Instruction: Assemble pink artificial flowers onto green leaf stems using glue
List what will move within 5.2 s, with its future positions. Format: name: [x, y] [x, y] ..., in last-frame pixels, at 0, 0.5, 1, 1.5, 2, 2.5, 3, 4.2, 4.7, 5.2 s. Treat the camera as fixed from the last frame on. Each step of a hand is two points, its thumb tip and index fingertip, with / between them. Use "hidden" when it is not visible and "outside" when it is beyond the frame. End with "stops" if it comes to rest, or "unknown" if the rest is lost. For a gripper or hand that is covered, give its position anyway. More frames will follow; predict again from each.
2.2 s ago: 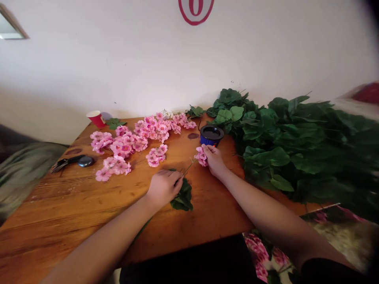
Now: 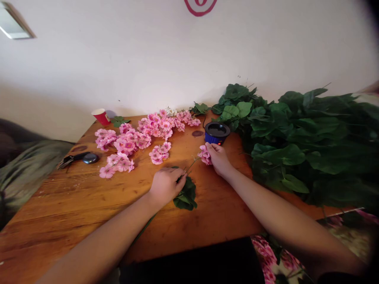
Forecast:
pink artificial flower sprig: [205, 155] [206, 155] [206, 155] [206, 154] [207, 161] [206, 167] [206, 166] [203, 165] [200, 171] [202, 168]
green leaf stem: [183, 191] [183, 191] [183, 191] [184, 191] [183, 191] [183, 192] [182, 193] [172, 188] [168, 189] [168, 189]
left hand: [185, 175]/[184, 178] [186, 175]/[184, 179] [185, 175]/[184, 179] [185, 175]/[184, 178] [185, 175]/[185, 178] [186, 176]/[184, 181] [184, 177]/[181, 183] [178, 176]/[175, 181] [186, 175]/[181, 177] [185, 174]/[179, 179]
right hand: [205, 143]/[206, 151] [207, 142]/[210, 153] [207, 142]/[210, 152] [206, 142]/[208, 152] [202, 147]/[204, 153] [199, 164]/[200, 161] [200, 166]/[201, 157] [197, 166]/[197, 161] [199, 170]/[195, 168] [195, 168]/[201, 164]

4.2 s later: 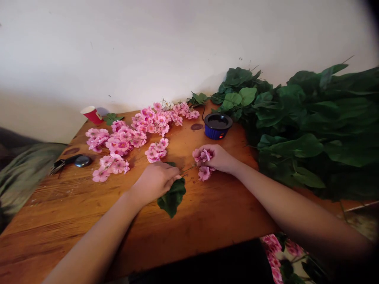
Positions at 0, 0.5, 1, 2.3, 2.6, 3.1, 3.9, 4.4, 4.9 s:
pink artificial flower sprig: [204, 163] [201, 169] [203, 166] [202, 167] [202, 167] [201, 168] [199, 175] stops
green leaf stem: [171, 190] [167, 190] [167, 191] [167, 190] [167, 191] [166, 189] stops
left hand: [177, 176]/[173, 182] [186, 174]/[180, 177] [185, 174]/[178, 178] [180, 173]/[181, 178] [181, 173]/[180, 179] [177, 173]/[178, 180] [172, 175]/[179, 178] stops
right hand: [196, 165]/[197, 159] [199, 168]/[195, 166] [195, 167]/[201, 162] [195, 168]/[201, 163] [194, 168]/[200, 163] [191, 168]/[198, 163] [194, 175]/[197, 177] [192, 175]/[196, 178] [189, 177]/[189, 174]

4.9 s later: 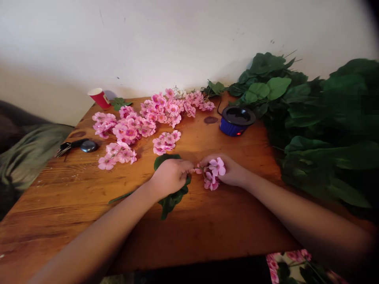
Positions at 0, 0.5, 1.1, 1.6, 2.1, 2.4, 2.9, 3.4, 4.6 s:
left hand: [181, 172]/[190, 176] [181, 173]/[190, 178] [182, 173]/[190, 178] [182, 173]/[190, 179] [183, 173]/[189, 178] [191, 168]/[190, 176] [194, 170]/[186, 179] [193, 177]/[188, 181] [193, 171]/[195, 175]

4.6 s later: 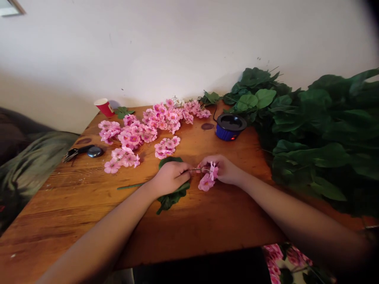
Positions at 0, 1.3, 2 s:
pink artificial flower sprig: [208, 177] [207, 168] [206, 168]
right hand: [202, 175]/[202, 174] [198, 168]/[204, 171] [196, 167]/[196, 169]

